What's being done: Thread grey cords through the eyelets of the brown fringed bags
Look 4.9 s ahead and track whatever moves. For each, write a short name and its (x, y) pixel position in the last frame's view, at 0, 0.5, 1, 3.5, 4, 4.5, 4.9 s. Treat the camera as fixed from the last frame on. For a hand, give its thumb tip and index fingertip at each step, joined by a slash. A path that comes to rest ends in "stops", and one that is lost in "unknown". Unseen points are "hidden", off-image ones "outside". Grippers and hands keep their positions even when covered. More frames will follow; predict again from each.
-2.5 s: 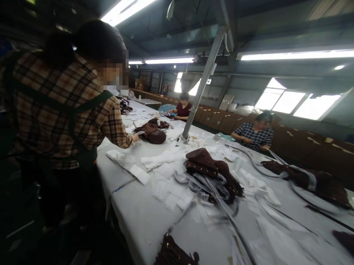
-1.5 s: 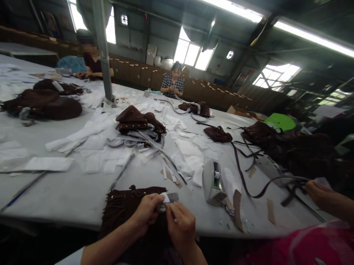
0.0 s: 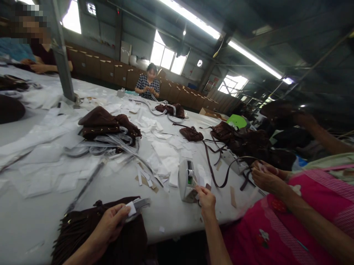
grey wrapped strap, large coil: (136, 207) (136, 206) (138, 205) hidden (155, 207) (164, 200) (164, 200)
grey wrapped strap, short: (86, 185) (86, 185) (86, 185) (86, 185) (86, 185) (86, 185) (87, 173)
left hand: (131, 205)/(125, 216) (130, 204)/(125, 215) (135, 203)/(130, 212) (134, 203)/(135, 201) (67, 198)/(74, 201) (103, 201)/(107, 194) (88, 178)/(87, 175)
right hand: (197, 185)/(196, 187) (191, 197)/(190, 205) (138, 215)/(137, 224) (139, 207)/(136, 202) (154, 203)/(153, 191) (137, 210)/(138, 206) (118, 214)/(119, 212)

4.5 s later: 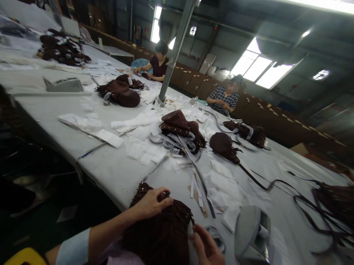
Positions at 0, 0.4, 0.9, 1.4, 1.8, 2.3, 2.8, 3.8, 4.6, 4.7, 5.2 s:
grey wrapped strap, short: (156, 166) (159, 164) (177, 183) (171, 182) (170, 176) (166, 182) (164, 181) (167, 183) (172, 186) (176, 185) (171, 183)
left hand: (170, 199)/(171, 193) (160, 169)/(158, 165) (162, 182)/(173, 181) (158, 185)/(161, 186) (160, 176)/(161, 183) (161, 177)/(160, 182) (163, 173)/(164, 175) (172, 185)/(169, 188) (173, 188)/(172, 181) (170, 187)/(169, 184) (169, 182)/(169, 181)
right hand: (193, 232)/(190, 227) (173, 219)/(172, 217) (186, 188)/(183, 174) (187, 183)/(185, 184) (173, 176)/(176, 177) (164, 183)/(166, 180) (161, 182)/(165, 181) (173, 185)/(168, 185) (179, 185)/(173, 188) (186, 183)/(178, 185) (173, 186)/(168, 190)

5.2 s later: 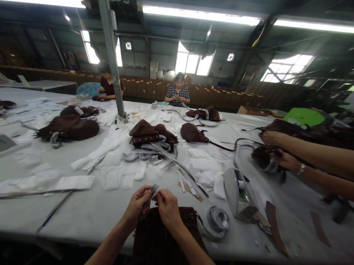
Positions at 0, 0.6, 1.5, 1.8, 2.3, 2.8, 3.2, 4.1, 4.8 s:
grey wrapped strap, short: (155, 191) (159, 191) (162, 202) (155, 195) (156, 199) (160, 194) (159, 198) (160, 205) (156, 196)
left hand: (152, 190)/(153, 189) (157, 194)/(159, 193) (164, 197)/(162, 203) (162, 194)/(162, 193) (153, 206)/(157, 196) (159, 191)/(165, 195) (157, 191)/(162, 200) (160, 201)/(165, 197) (154, 195)/(159, 202)
right hand: (157, 193)/(154, 199) (159, 189)/(158, 197) (165, 186)/(163, 189) (156, 190)/(155, 191) (158, 181)/(159, 179) (159, 179)/(160, 177) (159, 179)/(160, 178) (158, 192)/(158, 199) (180, 179)/(182, 180)

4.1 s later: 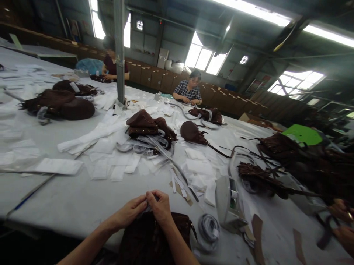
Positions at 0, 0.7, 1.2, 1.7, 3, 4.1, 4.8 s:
grey wrapped strap, short: (148, 205) (145, 195) (144, 196) (149, 199) (153, 206) (153, 213) (149, 216)
small white and brown cardboard strip: (174, 183) (175, 176) (167, 187) (151, 209) (145, 205) (150, 210) (149, 207)
left hand: (149, 202)/(155, 197) (143, 193)/(147, 201) (145, 196)/(148, 201) (148, 197)/(152, 199) (150, 205)/(154, 206) (154, 216)/(152, 219) (152, 203)/(149, 211)
right hand: (148, 191)/(146, 198) (173, 178)/(175, 179) (169, 186)/(167, 191) (153, 203)/(149, 212) (155, 209)/(162, 202) (157, 209)/(158, 204) (156, 215)/(150, 209)

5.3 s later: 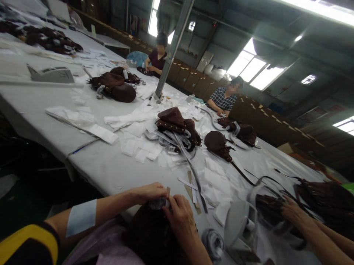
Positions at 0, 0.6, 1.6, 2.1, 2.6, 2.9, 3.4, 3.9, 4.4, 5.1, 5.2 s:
grey wrapped strap, short: (159, 203) (167, 202) (160, 196) (157, 197) (155, 196) (155, 196) (165, 200) (163, 199) (160, 202) (156, 201) (156, 206)
small white and brown cardboard strip: (168, 194) (167, 199) (165, 195) (163, 198) (161, 197) (161, 198) (169, 202) (165, 200) (165, 201) (161, 181) (160, 179)
left hand: (168, 196)/(164, 200) (167, 202)/(166, 205) (167, 196)/(162, 200) (166, 199)/(160, 203) (164, 198)/(160, 202) (164, 199)/(161, 202) (171, 204)/(167, 203) (166, 205)/(165, 204) (166, 195)/(161, 202) (168, 192)/(164, 199) (169, 193)/(166, 197)
right hand: (165, 204)/(166, 197) (173, 196)/(168, 196) (200, 217)/(203, 204) (260, 252)/(254, 254) unknown

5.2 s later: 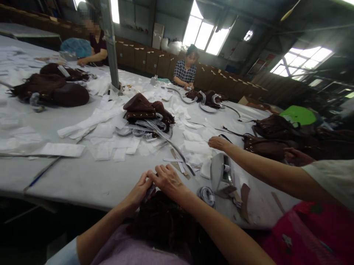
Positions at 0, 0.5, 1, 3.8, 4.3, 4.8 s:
grey wrapped strap, short: (150, 191) (137, 161) (142, 171) (151, 166) stops
small white and brown cardboard strip: (143, 167) (138, 158) hidden hidden hidden hidden
white tissue paper sheet: (132, 146) (132, 146) (132, 146) hidden (157, 213) (169, 202)
left hand: (154, 175)/(153, 180) (138, 155)/(137, 159) (139, 167)/(139, 167) unknown
right hand: (155, 176)/(151, 173) (179, 196)/(173, 209) (160, 183)/(158, 191) unknown

